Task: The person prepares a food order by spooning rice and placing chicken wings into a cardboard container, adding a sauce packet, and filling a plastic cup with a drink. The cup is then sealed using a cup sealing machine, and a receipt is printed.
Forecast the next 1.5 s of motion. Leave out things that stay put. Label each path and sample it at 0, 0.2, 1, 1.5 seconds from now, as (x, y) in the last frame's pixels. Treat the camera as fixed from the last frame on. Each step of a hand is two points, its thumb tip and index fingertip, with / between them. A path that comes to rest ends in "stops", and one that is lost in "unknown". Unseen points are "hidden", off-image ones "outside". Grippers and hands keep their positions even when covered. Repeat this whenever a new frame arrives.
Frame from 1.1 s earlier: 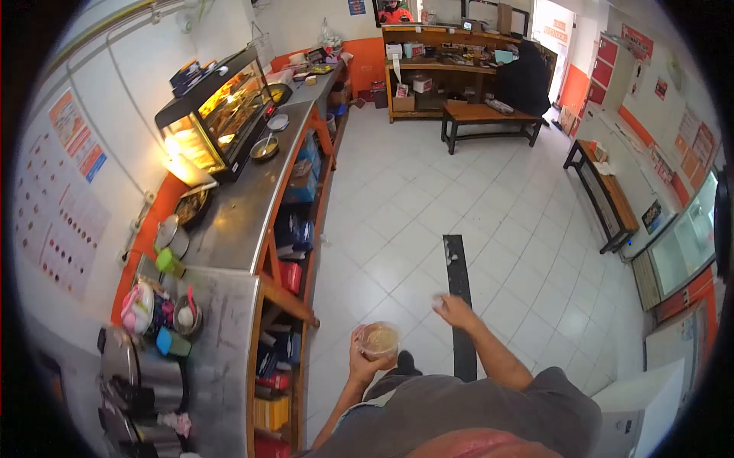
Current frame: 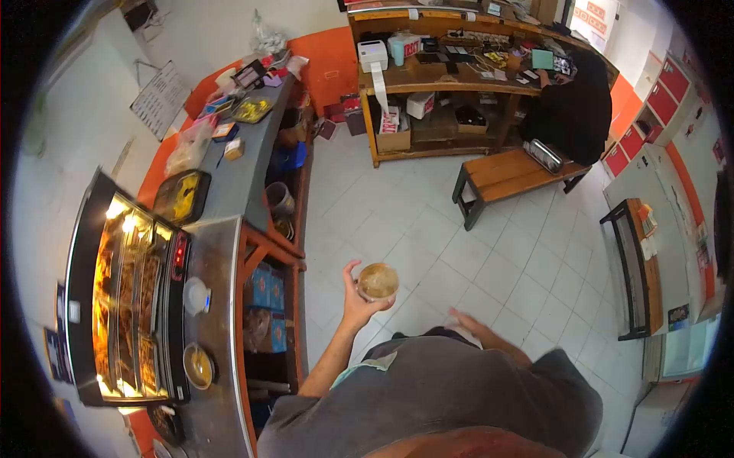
plastic cup of brown drink: (377, 282) (414, 186) (400, 70) (399, 74)
left hand: (393, 301)/(363, 265) (425, 203)/(401, 166) (408, 74)/(398, 67) (410, 79)/(392, 71)
right hand: (452, 308)/(449, 309) (475, 309)/(481, 298) (428, 26)/(429, 21) (415, 17)/(416, 10)

